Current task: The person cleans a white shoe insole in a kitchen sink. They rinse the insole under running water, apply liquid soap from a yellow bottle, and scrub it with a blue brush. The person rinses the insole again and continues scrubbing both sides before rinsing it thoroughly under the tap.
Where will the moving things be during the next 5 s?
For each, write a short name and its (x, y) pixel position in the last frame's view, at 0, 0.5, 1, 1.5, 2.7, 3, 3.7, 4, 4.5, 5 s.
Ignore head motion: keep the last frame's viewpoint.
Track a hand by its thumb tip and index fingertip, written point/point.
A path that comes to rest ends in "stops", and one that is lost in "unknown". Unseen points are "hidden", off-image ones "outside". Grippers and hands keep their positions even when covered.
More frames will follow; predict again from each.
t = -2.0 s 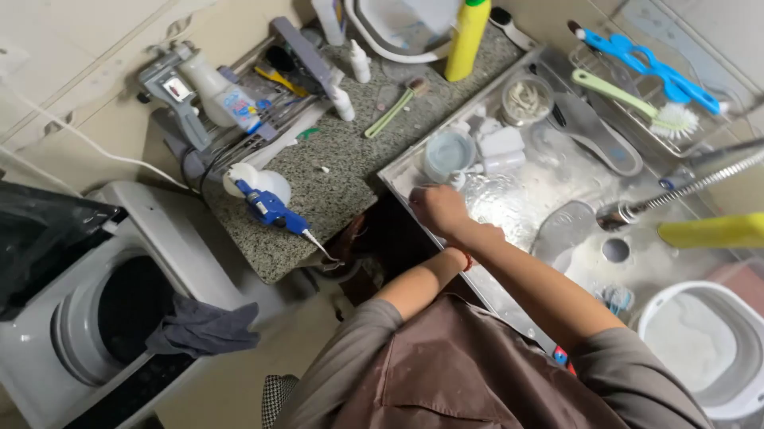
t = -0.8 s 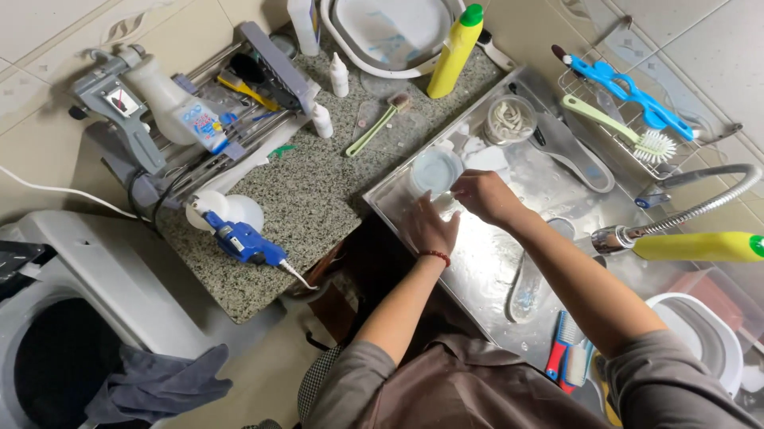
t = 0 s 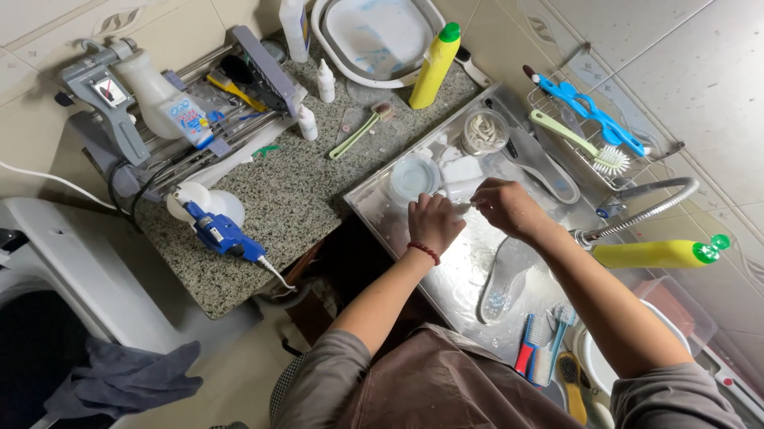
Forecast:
grey-white shoe insole: (506, 279) (506, 279) (506, 279) (506, 279) (552, 276) (581, 286) (668, 316) (706, 327) outside outside
small white nozzle bottle: (458, 210) (472, 221) (405, 193) (277, 149) (333, 166) stops
left hand: (458, 219)/(447, 211) (470, 226)/(460, 214) (412, 201)/(402, 185) (294, 153)/(271, 155) (514, 249)/(514, 244) (514, 266)/(506, 262) (539, 266)/(535, 265) (539, 266)/(531, 264) (531, 273)/(530, 271) (506, 267)/(509, 263)
right hand: (481, 206)/(473, 201) (487, 213)/(492, 209) (481, 239)/(482, 228) (546, 285)/(557, 273) (509, 279)/(506, 279) (523, 285)/(514, 281) (516, 293)/(509, 289) (506, 293)/(500, 282) (540, 381)/(560, 384) (537, 375)/(558, 378)

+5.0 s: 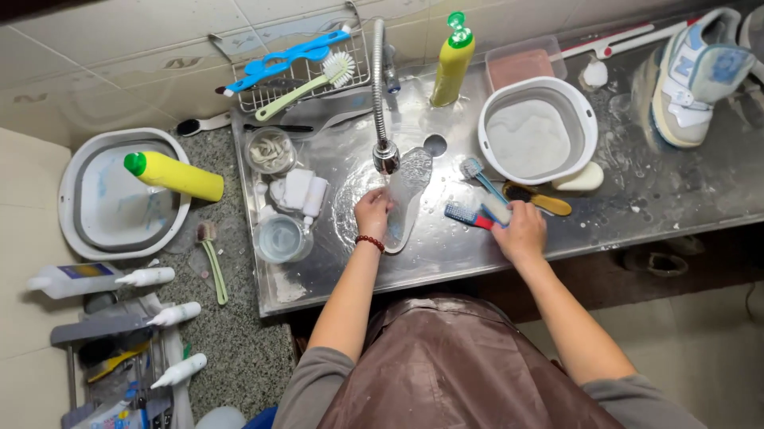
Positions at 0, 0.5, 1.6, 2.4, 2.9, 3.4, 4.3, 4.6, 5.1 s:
blue brush with white bristles and red handle: (497, 213) (394, 193) (408, 179) (397, 180) (395, 189) (405, 175) (396, 178) (392, 188) (443, 169)
left hand: (391, 196)/(389, 190) (392, 193)/(380, 172) (395, 188)/(403, 185) (378, 179)/(380, 164) (391, 189)/(397, 183) (388, 186)/(397, 179) (382, 178)/(388, 170) (380, 179)/(386, 175) (378, 167)/(388, 180)
right hand: (492, 225)/(503, 207) (393, 212)/(395, 189) (406, 197)/(412, 172) (390, 198)/(390, 179) (399, 198)/(404, 171) (406, 186)/(411, 170) (401, 188)/(404, 171) (397, 190)/(401, 172) (444, 179)/(445, 166)

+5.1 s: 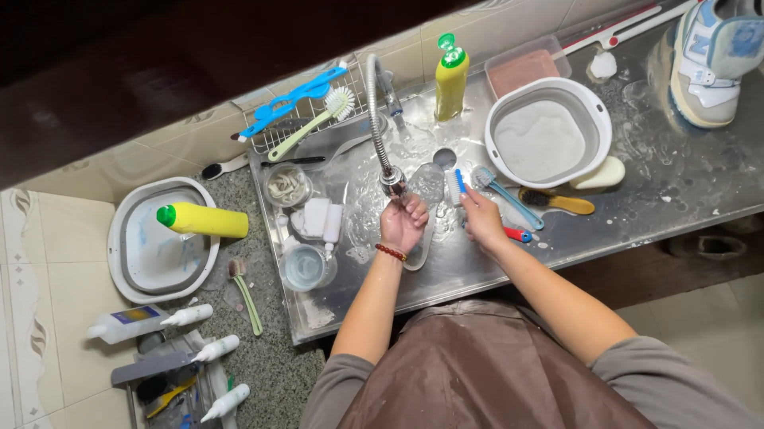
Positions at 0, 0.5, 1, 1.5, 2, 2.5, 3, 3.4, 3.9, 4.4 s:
blue brush with white bristles and red handle: (460, 186) (440, 200) (409, 191) (418, 181) (408, 201) (418, 192) (418, 207) (423, 200) (445, 183) (423, 197)
left hand: (394, 193)/(404, 204) (414, 205)/(411, 204) (402, 201)/(402, 194) (408, 199)/(411, 193) (402, 198)/(409, 194) (400, 204)/(415, 194) (372, 207)/(415, 206) (370, 202)/(413, 202) (388, 204)/(421, 200) (411, 202)/(431, 197)
right hand: (459, 198)/(460, 184) (443, 217)/(446, 196) (410, 206)/(413, 186) (417, 195)/(420, 183) (411, 212)/(413, 194) (425, 208)/(425, 189) (427, 218)/(420, 202) (428, 217)/(419, 199) (441, 200)/(443, 184) (428, 207)/(420, 201)

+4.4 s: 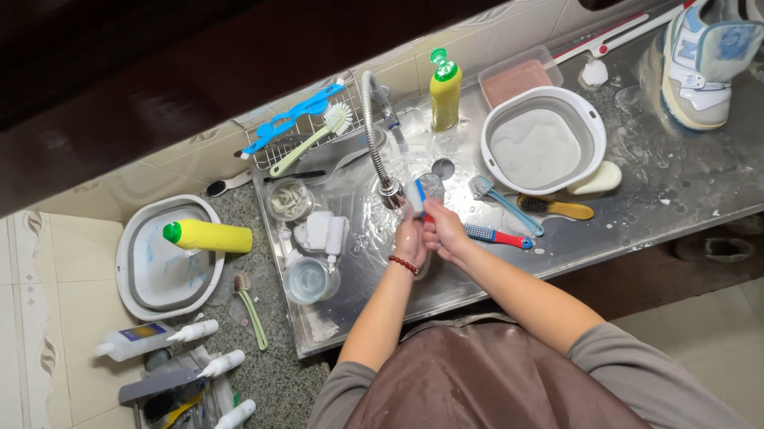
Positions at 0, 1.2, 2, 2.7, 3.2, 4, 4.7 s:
grey-white shoe insole: (431, 191) (431, 191) (415, 211) (377, 219) (406, 234) (417, 237) (417, 237)
yellow bottle with open green cap: (444, 94) (444, 94) (444, 94) (444, 84) (451, 77) (441, 229) (437, 217)
blue brush with white bristles and red handle: (419, 198) (467, 237) (523, 241) stops
chrome faucet lever: (392, 120) (392, 120) (405, 105) (415, 107) stops
left hand: (410, 204)/(428, 199) (398, 199)/(400, 202) (417, 238)/(404, 228) (374, 221)/(369, 221) (390, 264)/(383, 250) (396, 288)/(375, 278) (394, 286)/(375, 276)
right hand: (425, 208)/(417, 203) (469, 246)/(475, 223) (404, 143)/(392, 113) (433, 127)/(447, 104) (444, 95)/(460, 64) (453, 231)/(433, 223) (438, 217)/(428, 216)

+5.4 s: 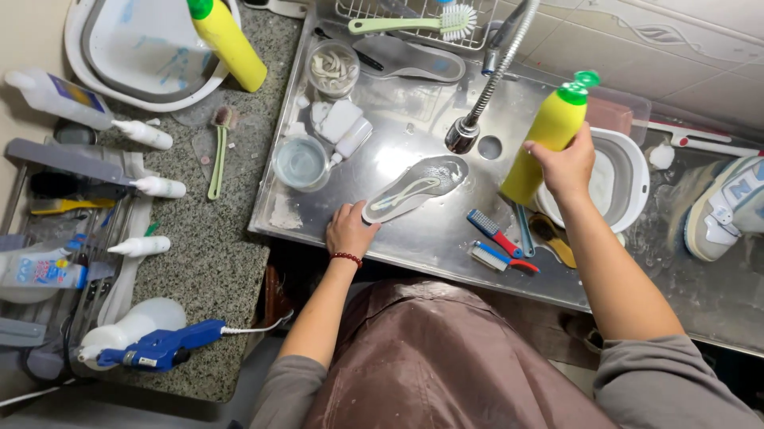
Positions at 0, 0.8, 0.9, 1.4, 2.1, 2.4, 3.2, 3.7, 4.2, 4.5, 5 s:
yellow bottle with open green cap: (544, 141) (547, 106) (547, 106) (547, 106) (574, 90) (577, 80) (569, 83) stops
blue brush with white bristles and red handle: (500, 259) (500, 259) (495, 253) (505, 254) (505, 254) (505, 254) (500, 245) (444, 206) (411, 205) (418, 204) (401, 206)
right hand: (525, 145)/(551, 127) (543, 175)/(558, 165) (519, 235)/(524, 220) (482, 188)/(481, 147) (559, 88)/(576, 77) (565, 82)/(600, 61) (525, 212)/(533, 198) (452, 226)/(454, 199) (419, 217)/(416, 199) (419, 216)/(416, 200) (406, 223)/(395, 208)

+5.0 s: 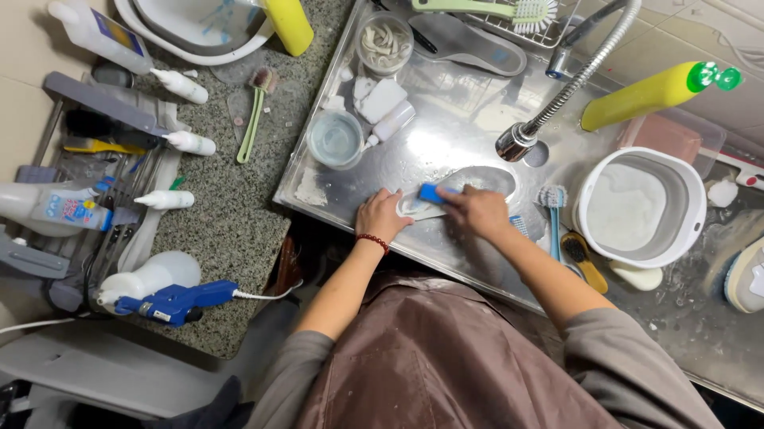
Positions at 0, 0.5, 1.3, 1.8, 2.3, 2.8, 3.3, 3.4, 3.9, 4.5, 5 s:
blue brush with white bristles and red handle: (433, 194) (437, 193) (438, 204) (421, 205) (410, 196) (476, 180) (445, 191) (482, 179) (474, 176) (452, 179) (482, 175)
left hand: (411, 218)/(399, 187) (409, 219)/(399, 188) (408, 219)/(399, 186) (407, 217)/(398, 184) (408, 215)/(397, 183) (408, 217)/(395, 186) (409, 218)/(395, 186) (408, 218)/(394, 186) (423, 224)/(420, 196) (422, 220)/(429, 205) (420, 222)/(426, 207)
right hand: (435, 213)/(426, 195) (438, 212)/(430, 194) (442, 218)/(430, 203) (436, 217)/(421, 201) (430, 207)/(429, 187) (463, 200)/(469, 181) (453, 203)/(456, 182) (469, 200)/(473, 180) (469, 194)/(479, 174) (464, 192)/(475, 173) (475, 192)/(486, 176)

